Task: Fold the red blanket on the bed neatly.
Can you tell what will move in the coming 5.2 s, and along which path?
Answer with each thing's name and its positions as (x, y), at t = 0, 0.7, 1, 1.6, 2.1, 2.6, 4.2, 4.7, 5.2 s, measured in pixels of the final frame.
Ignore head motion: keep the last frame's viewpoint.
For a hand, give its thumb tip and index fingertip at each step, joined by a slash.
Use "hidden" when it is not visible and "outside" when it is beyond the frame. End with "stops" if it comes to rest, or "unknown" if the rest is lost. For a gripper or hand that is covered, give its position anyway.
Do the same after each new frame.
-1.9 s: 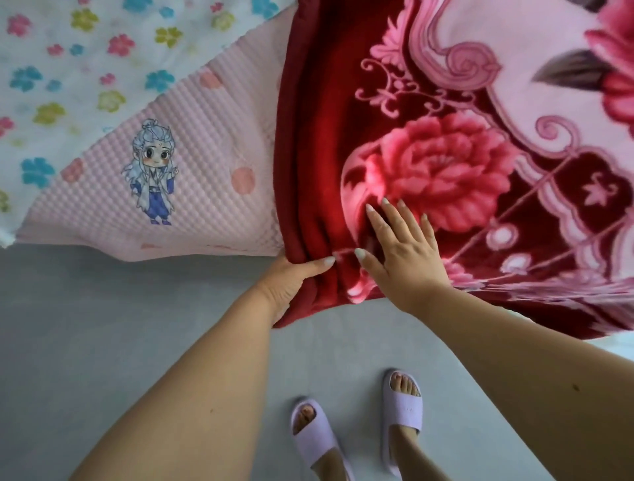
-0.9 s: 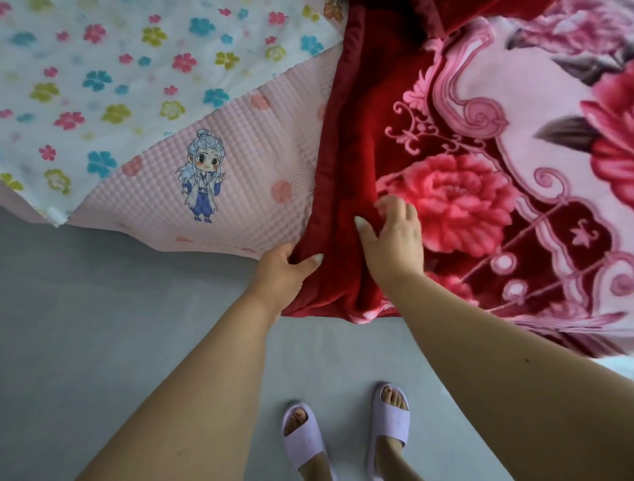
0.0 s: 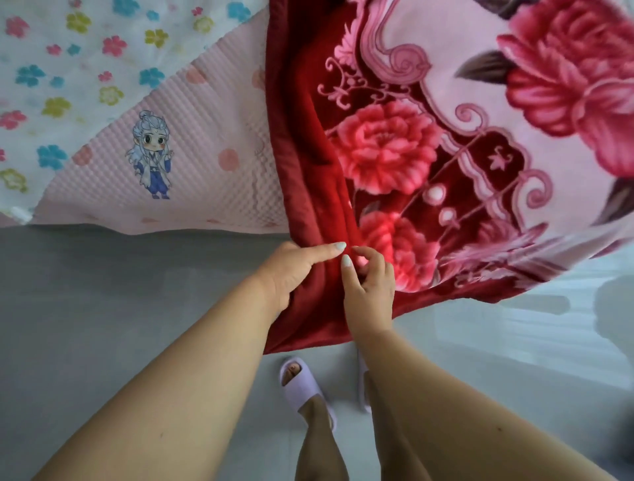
red floral blanket: (446, 144) (476, 135) (468, 144) (492, 139) (520, 91) (522, 108) outside (552, 10) outside
left hand: (344, 251)/(343, 254) (354, 250)/(368, 255) (309, 214)/(324, 216) (368, 257)/(361, 255) (473, 159)/(466, 187) (378, 216)/(394, 222) outside/(467, 12) unknown
right hand: (343, 257)/(350, 249) (368, 254)/(376, 245) (360, 249)/(367, 234) (396, 253)/(382, 255) (451, 215)/(476, 191) (431, 218)/(419, 182) unknown

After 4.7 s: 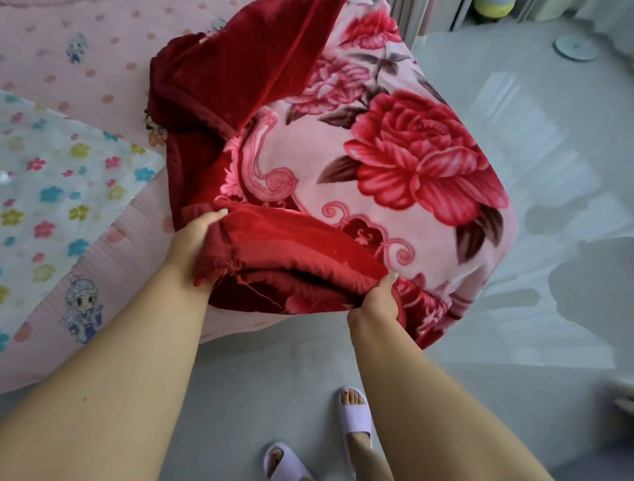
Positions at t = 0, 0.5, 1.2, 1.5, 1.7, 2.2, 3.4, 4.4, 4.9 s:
red floral blanket: (332, 164) (328, 126) (279, 96) (303, 93) (342, 84) (381, 52) (382, 68) (366, 77) (346, 47)
right hand: (395, 269)/(371, 287) (345, 116)/(355, 151) (290, 107)/(291, 114) (353, 115)/(356, 130) (396, 113)/(403, 133) (415, 45)/(408, 72) (393, 74)/(394, 71) (359, 57)/(356, 58) outside

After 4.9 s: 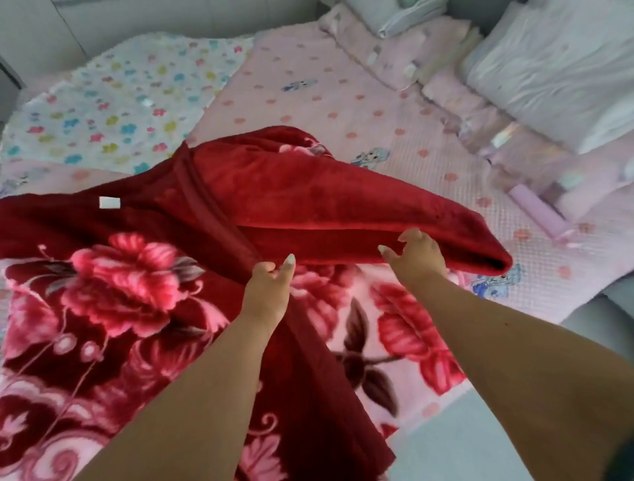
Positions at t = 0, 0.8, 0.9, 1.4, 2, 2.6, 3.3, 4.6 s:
red floral blanket: (228, 288) (297, 241) (296, 240) (371, 233) (523, 141) (521, 163) (393, 199) (298, 261)
left hand: (288, 254)/(275, 272) (335, 197)/(324, 224) (329, 197)/(321, 220) (361, 117)/(343, 137) (529, 56)/(505, 70) (509, 95)/(493, 105) (345, 149)/(338, 159) (291, 305)/(293, 315)
right hand: (382, 245)/(402, 241) (415, 229)/(415, 226) (416, 240)/(421, 235) (437, 195)/(440, 191) (607, 92)/(608, 100) (558, 115)/(562, 124) (434, 193)/(430, 193) (311, 267)/(308, 262)

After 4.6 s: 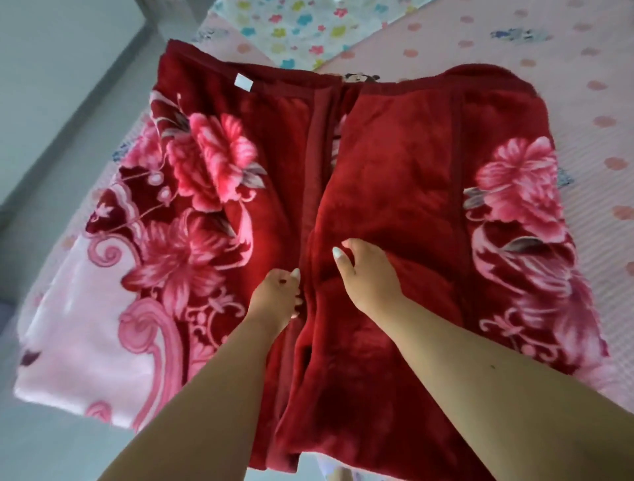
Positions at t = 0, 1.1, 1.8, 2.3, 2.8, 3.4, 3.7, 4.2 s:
red floral blanket: (332, 233) (234, 203) (179, 181) (179, 162) (198, 108) (207, 46) (204, 35) (199, 25)
left hand: (296, 268)/(296, 278) (143, 229)/(135, 192) (54, 185)/(57, 184) (63, 120)/(72, 118) (177, 42)/(189, 35) (167, 59)/(198, 82) (206, 54)/(203, 78) (211, 74)/(207, 68)
right hand: (336, 248)/(345, 241) (165, 215)/(197, 199) (119, 177)/(149, 173) (131, 173)/(156, 177) (165, 150)/(150, 172) (225, 37)/(242, 71) (228, 30)/(223, 62) (206, 8)/(208, 48)

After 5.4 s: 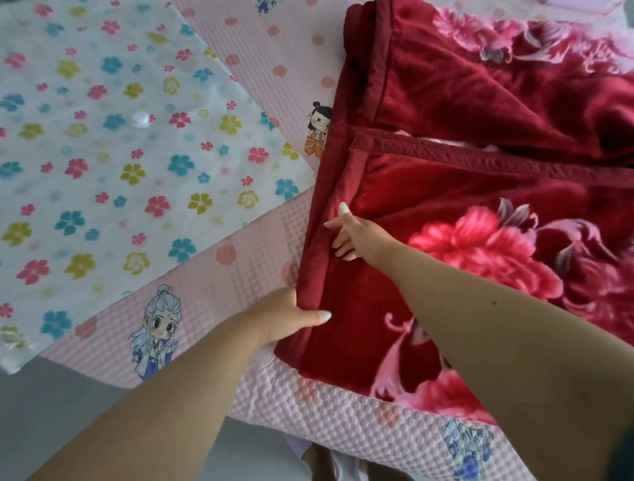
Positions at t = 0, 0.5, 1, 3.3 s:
red floral blanket: (475, 188) (484, 186) (499, 166) (469, 127)
left hand: (332, 314)/(323, 301) (317, 270)/(303, 263) (347, 126)/(331, 128) (366, 35)/(379, 48)
right hand: (338, 204)/(323, 227) (373, 172)/(363, 195) (455, 169)/(452, 178) (409, 136)/(403, 137)

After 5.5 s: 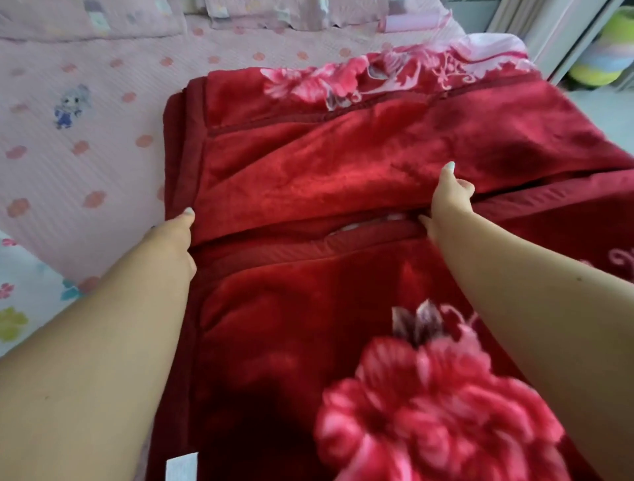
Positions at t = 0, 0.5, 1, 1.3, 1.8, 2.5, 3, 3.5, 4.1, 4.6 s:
red floral blanket: (376, 243) (386, 239) (387, 240) (386, 244) (404, 253) (385, 244) stops
right hand: (444, 159)/(441, 176) (489, 147)/(463, 166) (509, 178)/(523, 175) (443, 218)/(449, 195) (495, 325)/(489, 283) outside outside outside outside (540, 21)/(524, 32)

